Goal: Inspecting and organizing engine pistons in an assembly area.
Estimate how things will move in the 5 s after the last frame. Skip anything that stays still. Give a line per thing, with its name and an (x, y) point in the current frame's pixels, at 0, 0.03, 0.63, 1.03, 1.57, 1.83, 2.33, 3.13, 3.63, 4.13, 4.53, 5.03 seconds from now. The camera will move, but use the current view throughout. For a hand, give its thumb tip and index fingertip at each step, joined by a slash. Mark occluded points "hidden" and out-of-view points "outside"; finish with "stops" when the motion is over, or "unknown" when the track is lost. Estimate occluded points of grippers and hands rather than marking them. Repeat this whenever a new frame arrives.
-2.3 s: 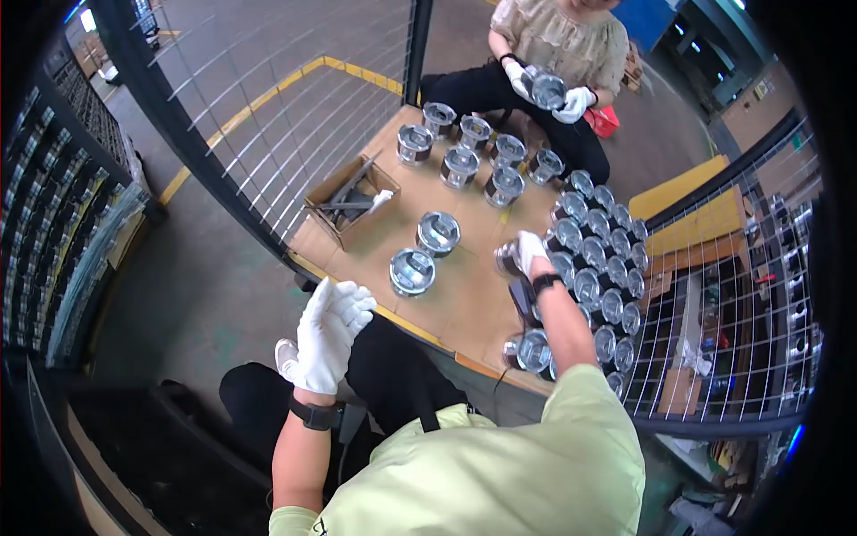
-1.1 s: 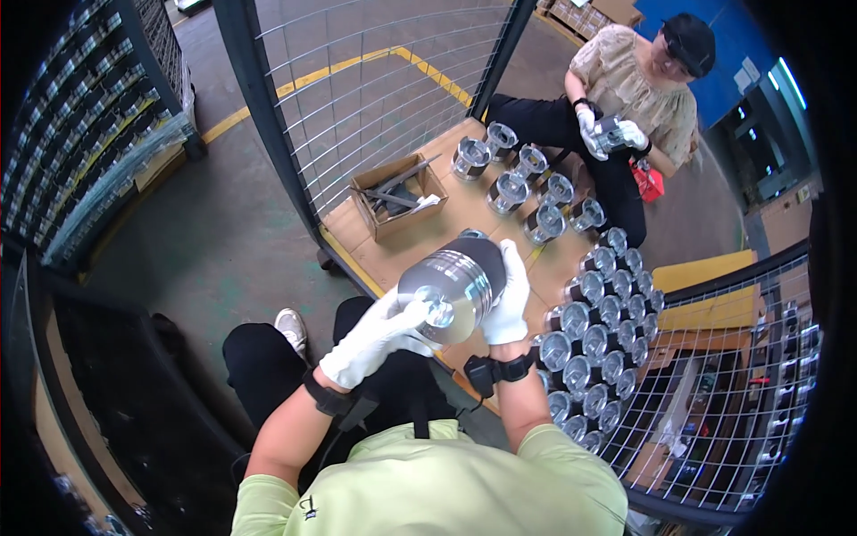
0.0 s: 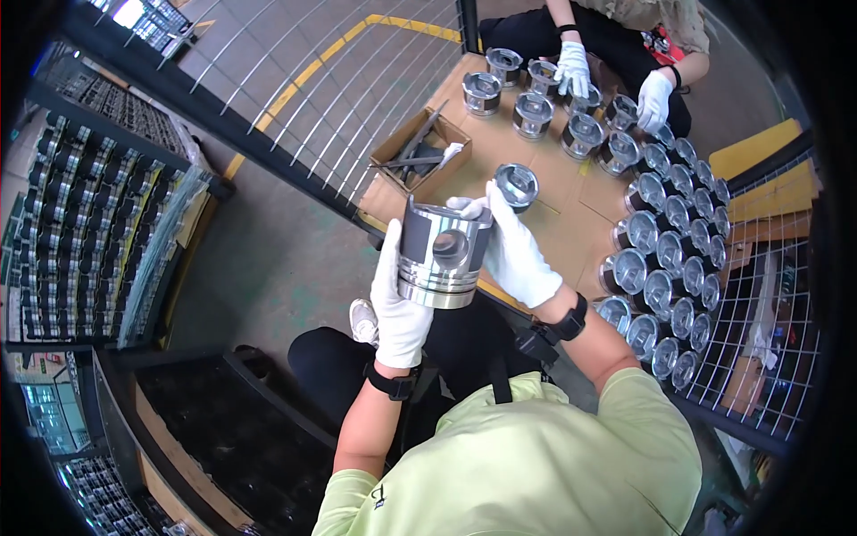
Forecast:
metal piston with dark skirt: (442, 253) (446, 254) (445, 254) (439, 248) (395, 264) (410, 294) (476, 283) (535, 263) stops
metal piston with dark skirt: (611, 316) (611, 316) (611, 316) (611, 316) (611, 316) (611, 316) (611, 316) (611, 316) (611, 316) (590, 325) (537, 287) (495, 260)
left hand: (434, 266)/(399, 223) (435, 267)/(399, 225) (427, 267)/(456, 253) (419, 258)/(401, 232) (383, 258)/(416, 230) (373, 266)/(403, 230) (412, 248)/(438, 226) (411, 248)/(427, 237) (415, 249)/(432, 239) (429, 251)/(443, 245) (493, 289)/(502, 266) (465, 276)/(470, 252)
right hand: (485, 194)/(467, 212) (487, 194)/(471, 212) (475, 195)/(448, 188) (481, 215)/(457, 200) (472, 244)/(439, 201) (487, 260)/(445, 214) (484, 277)/(478, 233) (539, 255)/(539, 248) (626, 301)/(627, 306) (593, 323)/(592, 322) (580, 239)/(553, 243) (539, 215)/(512, 217)

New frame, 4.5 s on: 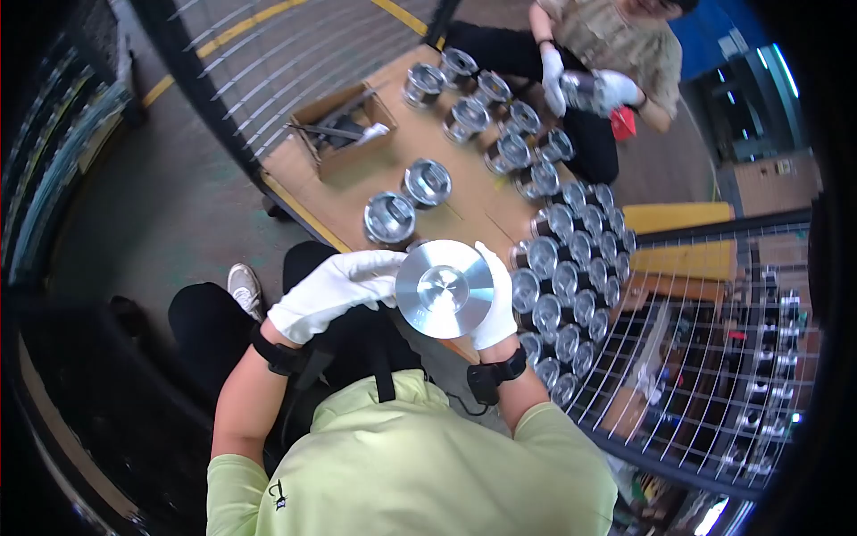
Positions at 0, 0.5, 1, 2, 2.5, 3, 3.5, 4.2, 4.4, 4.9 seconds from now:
metal piston with dark skirt: (445, 288) (394, 254) (395, 252) (364, 236) (385, 245) (354, 222) (340, 223) (345, 242) (358, 240) (440, 245)
left hand: (391, 280)/(403, 259) (363, 261)/(371, 238) (362, 269)/(408, 256) (335, 249)/(332, 206) (343, 246)/(324, 198) (317, 223)/(327, 206) (300, 219)/(321, 201) (290, 221)/(311, 187) (310, 223)/(324, 200) (333, 232)/(350, 208)
right hand: (487, 249)/(458, 248) (451, 217)/(423, 212) (445, 216)/(428, 199) (418, 206)/(394, 189) (395, 212)/(379, 194) (412, 181)/(377, 174) (374, 219)/(374, 179) (341, 306)/(379, 183) (359, 277)/(392, 191) (449, 236)/(459, 198)

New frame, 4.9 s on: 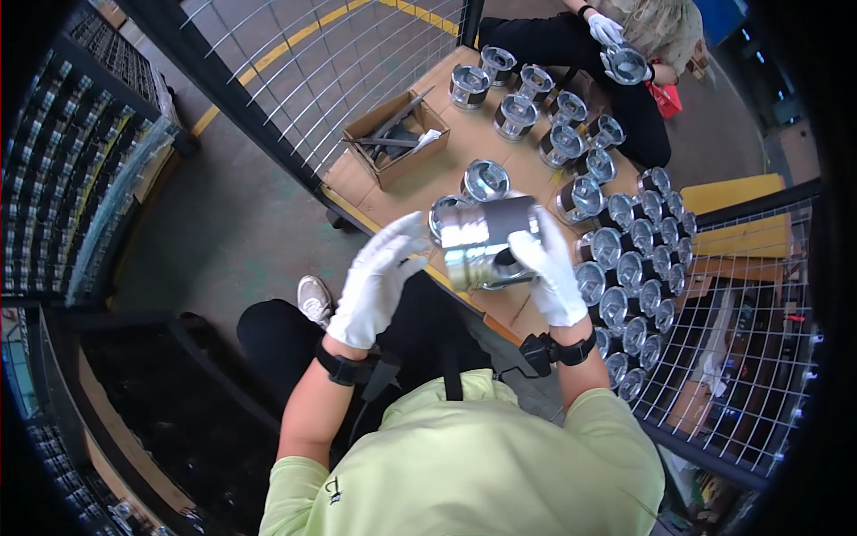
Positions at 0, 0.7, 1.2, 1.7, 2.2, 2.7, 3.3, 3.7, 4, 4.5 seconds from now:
metal piston with dark skirt: (490, 243) (525, 220) stops
metal piston with dark skirt: (587, 281) (587, 281) (577, 284) (562, 286) (464, 256) (429, 271) (405, 242) (407, 237) (439, 244) (432, 241)
left hand: (398, 238)/(412, 215) (359, 237)/(384, 225) (366, 233)/(391, 221) (411, 247)/(428, 237) (431, 279)/(445, 247) (424, 264)/(460, 256) (391, 245)/(402, 225) (393, 249)/(373, 214) (406, 257)/(374, 215) (393, 242)/(404, 223)
right hand: (510, 234)/(516, 195) (502, 222)/(528, 199) (580, 268)/(579, 273) (601, 267)/(583, 263) (529, 215)/(508, 214) (485, 234)/(471, 221) (454, 211)/(446, 202) (454, 208)/(437, 197) (454, 217)/(434, 205) (480, 186)/(441, 183)

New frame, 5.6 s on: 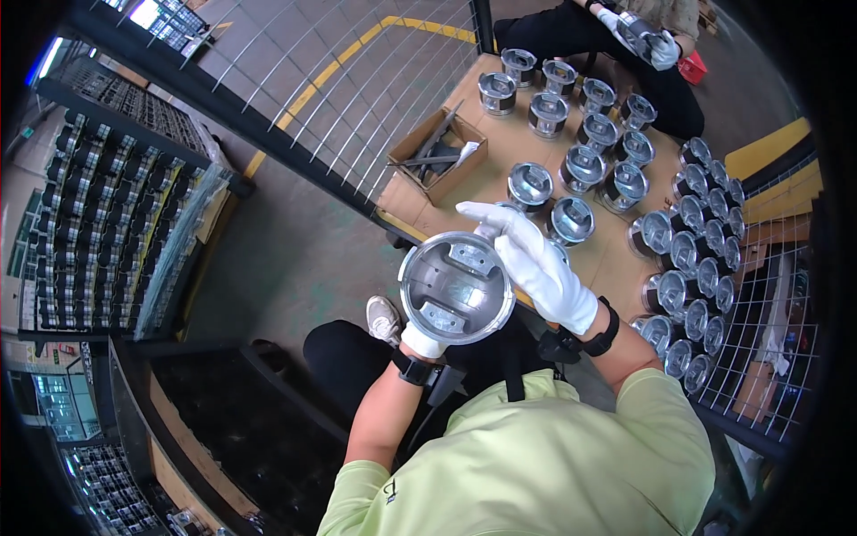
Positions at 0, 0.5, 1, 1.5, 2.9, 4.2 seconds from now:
metal piston with dark skirt: (457, 285) (573, 285) (584, 292) stops
metal piston with dark skirt: (651, 233) (651, 233) (651, 233) (646, 235) (501, 272) (488, 255)
right hand: (498, 251)/(469, 207) (571, 295)/(564, 268) (582, 291)/(588, 282) (645, 222)/(644, 226) (551, 245)/(540, 224) (508, 207)/(485, 203)

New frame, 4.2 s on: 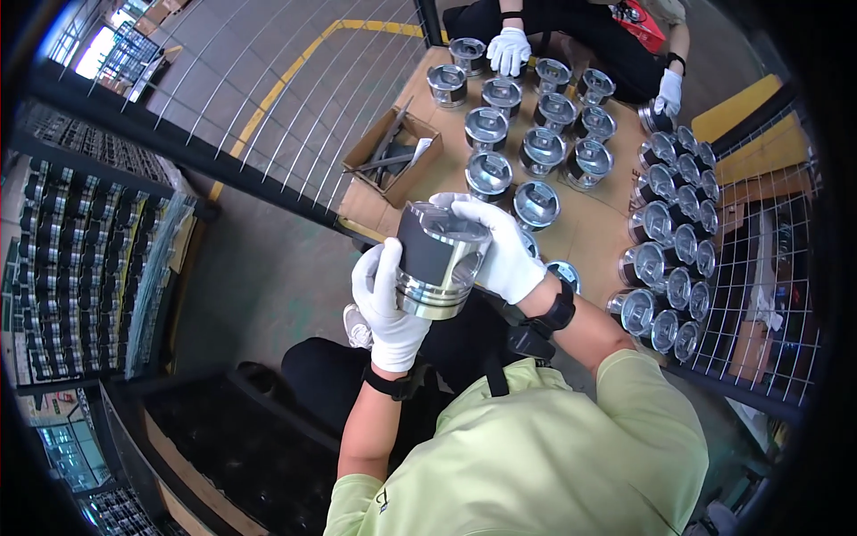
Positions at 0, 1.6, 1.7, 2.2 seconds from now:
metal piston with dark skirt: (439, 259) (365, 278) (349, 301) (421, 282)
left hand: (427, 271)/(389, 237) (374, 264)/(418, 241) (367, 278)/(397, 246) (382, 257)/(418, 237)
right hand: (462, 203)/(438, 202) (419, 315)/(411, 205) (427, 339)/(413, 217) (447, 343)/(433, 221)

